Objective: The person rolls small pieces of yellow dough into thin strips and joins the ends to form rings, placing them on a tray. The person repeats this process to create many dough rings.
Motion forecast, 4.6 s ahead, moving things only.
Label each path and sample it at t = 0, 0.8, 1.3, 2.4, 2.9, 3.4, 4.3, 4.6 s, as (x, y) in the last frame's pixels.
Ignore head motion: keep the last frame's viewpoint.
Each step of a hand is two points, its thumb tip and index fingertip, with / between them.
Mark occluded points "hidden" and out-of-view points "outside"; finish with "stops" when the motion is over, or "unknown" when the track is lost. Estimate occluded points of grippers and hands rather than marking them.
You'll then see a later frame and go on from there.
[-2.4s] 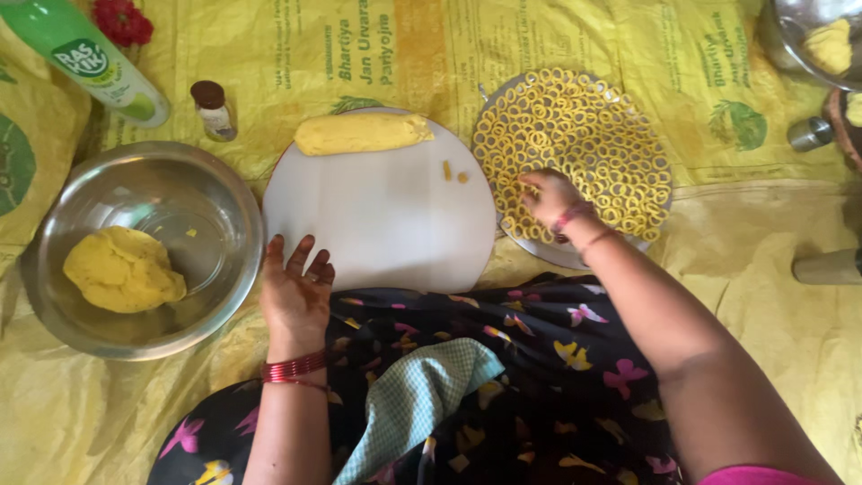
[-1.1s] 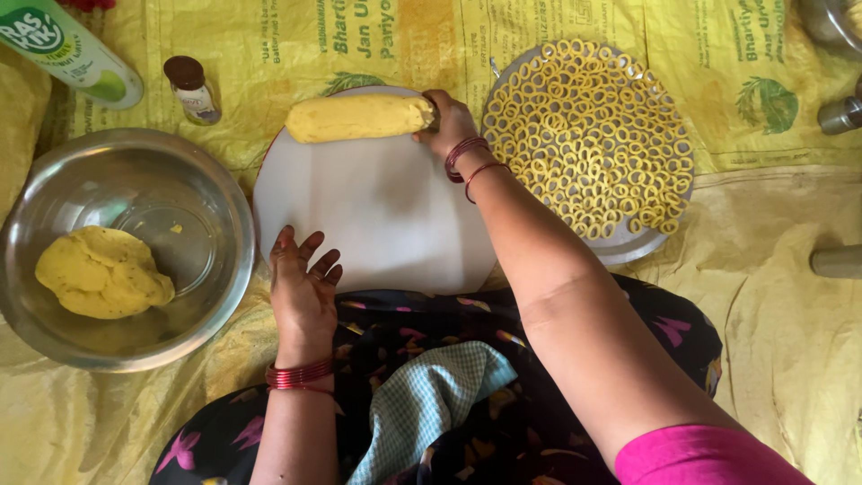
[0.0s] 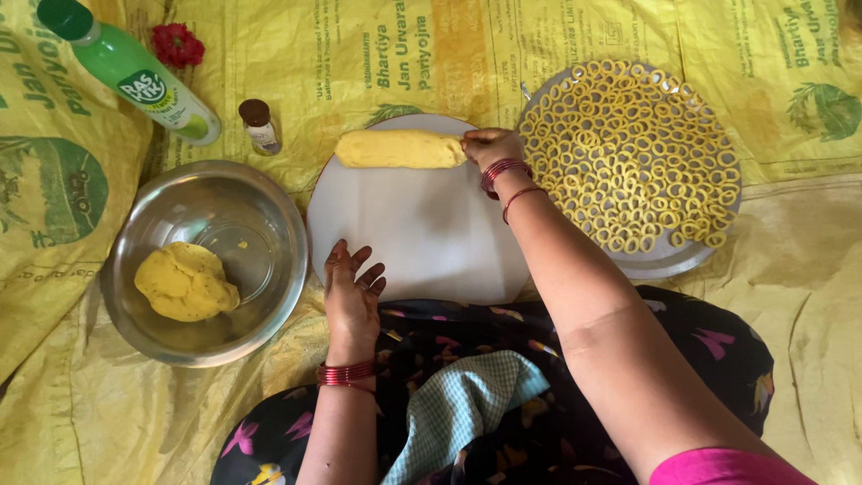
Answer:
small yellow dough piece / thin strip: (462, 145) (460, 249) (451, 263) hidden hidden (446, 248) (427, 265) (440, 262)
left hand: (341, 254)/(344, 242) (443, 305)/(440, 304) (444, 328)/(437, 331) (372, 279)/(362, 277) (371, 275)/(360, 270) stops
right hand: (461, 142)/(463, 134) (466, 246)/(463, 238) (453, 272)/(452, 257) (431, 309)/(429, 262) (425, 322)/(425, 270) (438, 283)/(445, 233) (422, 294)/(428, 244) (429, 287)/(434, 234)

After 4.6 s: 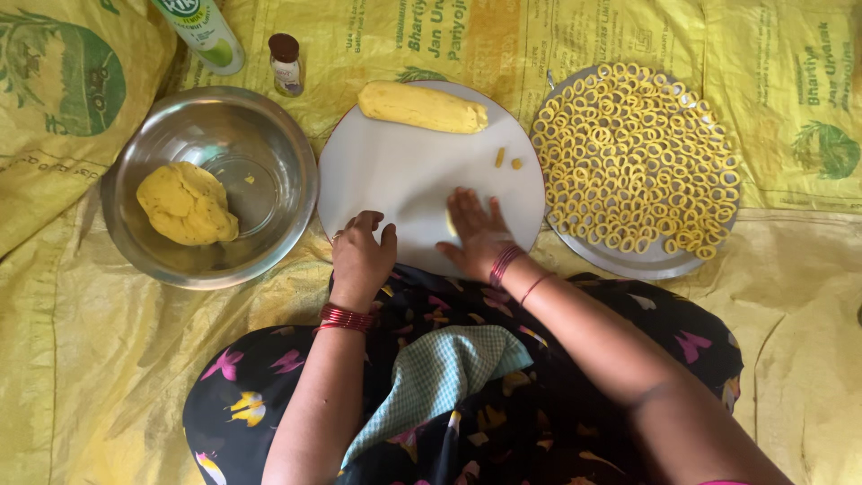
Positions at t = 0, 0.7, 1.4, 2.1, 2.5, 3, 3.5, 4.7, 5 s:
small yellow dough piece / thin strip: (453, 225) (456, 216) hidden hidden hidden (441, 204) hidden (451, 193) (477, 237)
left hand: (388, 227)/(378, 218) (390, 227)/(379, 218) (393, 223)/(383, 213) (398, 222)/(387, 212) (402, 223)/(393, 213) (401, 222)/(391, 210) (404, 221)/(394, 211) stops
right hand: (438, 247)/(451, 197) (461, 226)/(456, 213) (426, 211)/(430, 165) (403, 177)/(393, 134) (449, 259)/(440, 213) (404, 166)/(402, 115) (431, 241)/(412, 198) (417, 143)/(420, 94) (476, 248)/(464, 202)

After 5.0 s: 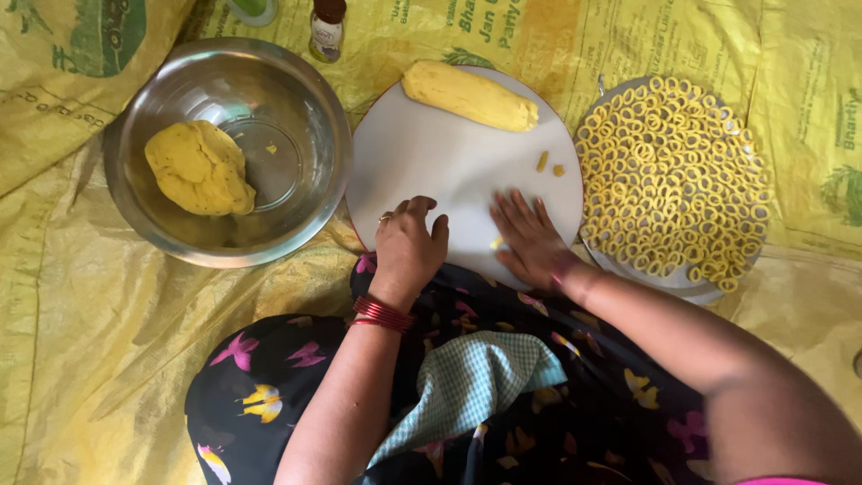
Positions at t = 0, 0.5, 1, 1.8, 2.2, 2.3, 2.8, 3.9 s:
small yellow dough piece / thin strip: (500, 244) hidden hidden (492, 179) (520, 237) (513, 224) (460, 177) hidden
right hand: (497, 254)/(491, 206) (432, 160)/(445, 110) (493, 283)/(478, 237) (421, 181)/(429, 129) (475, 276)/(458, 235) (457, 255)/(449, 208) (451, 163)/(453, 114) (447, 211)/(447, 162)

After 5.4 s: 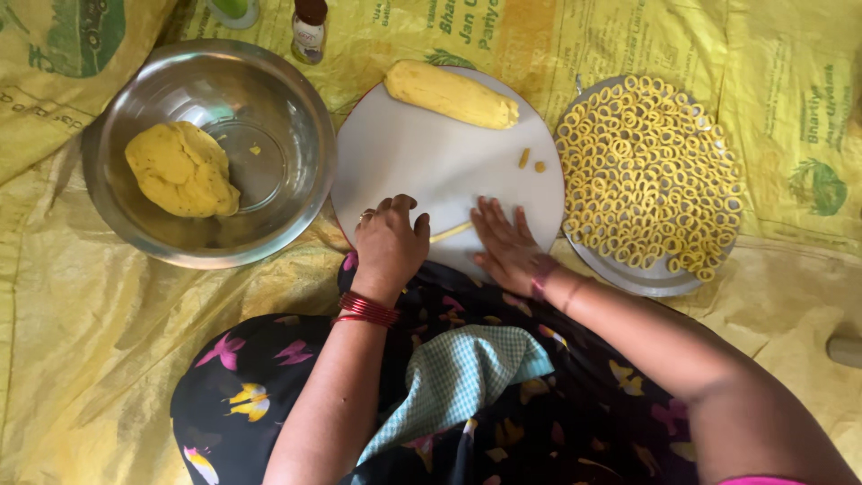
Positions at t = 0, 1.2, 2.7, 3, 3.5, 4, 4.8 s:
small yellow dough piece / thin strip: (458, 229) (473, 217) (462, 172) (470, 176) (476, 223) (448, 161) (445, 166)
left hand: (423, 219)/(410, 206) (426, 221)/(413, 209) (416, 212)/(408, 208) (413, 212)/(396, 204) (410, 215)/(394, 207) (410, 208)/(392, 209) (410, 207)/(394, 205)
right hand: (475, 253)/(476, 206) (482, 260)/(491, 210) (405, 202)/(400, 151) (422, 222)/(414, 171) (487, 266)/(449, 248) (400, 209)/(384, 166) (402, 222)/(382, 179)

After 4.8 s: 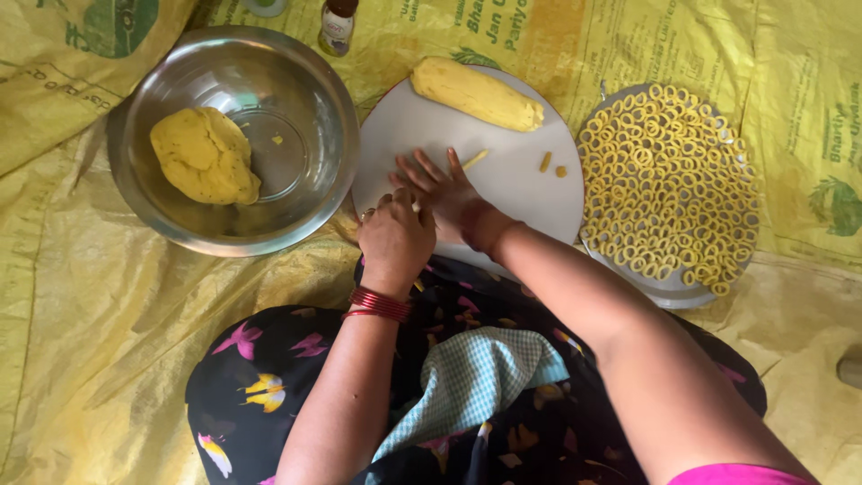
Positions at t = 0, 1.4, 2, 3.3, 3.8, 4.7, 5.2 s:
small yellow dough piece / thin strip: (462, 168) (448, 192) (468, 233) (460, 215) (471, 236) (467, 189) (485, 227)
right hand: (415, 221)/(398, 177) (444, 198)/(450, 149) (488, 260)/(495, 209) (461, 224)/(472, 175) (487, 262)/(490, 211) (435, 199)/(445, 148) (500, 277)/(499, 226)

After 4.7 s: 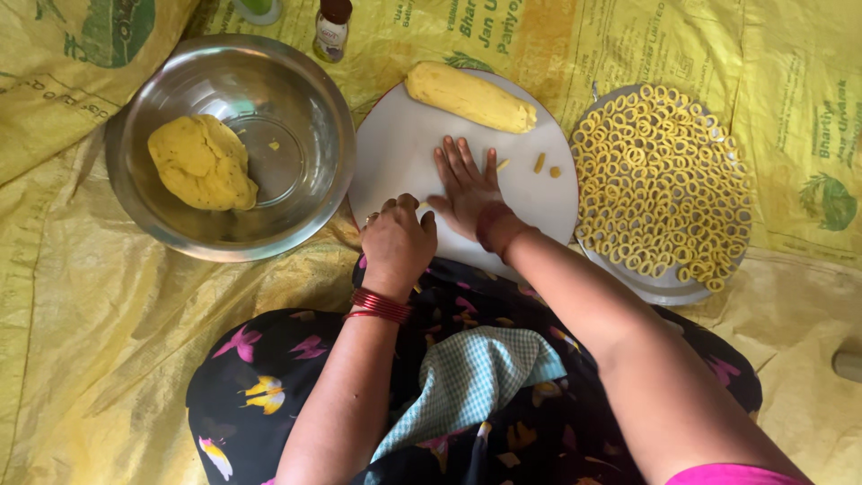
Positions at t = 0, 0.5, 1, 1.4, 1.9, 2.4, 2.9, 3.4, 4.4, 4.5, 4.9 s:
small yellow dough piece / thin strip: (461, 190) (480, 227) (452, 186) (476, 207) (466, 230) (452, 216) (462, 207) (452, 204) (471, 218) (469, 218) (458, 179)
left hand: (429, 217)/(413, 209) (428, 218)/(413, 212) (432, 216)/(416, 208) (432, 215)/(417, 209) (439, 227)/(430, 211) (447, 220)/(442, 219) (376, 169)/(388, 163) (374, 168)/(381, 163) (389, 178)/(384, 163) stops
right hand: (430, 201)/(438, 150) (496, 277)/(494, 226) (436, 202)/(443, 156) (469, 257)/(471, 206) (480, 225)/(477, 218) (466, 219)/(462, 203) (508, 191)/(493, 188) (448, 244)/(464, 204) (486, 265)/(500, 223) (474, 263)/(491, 219) (454, 187)/(477, 149)

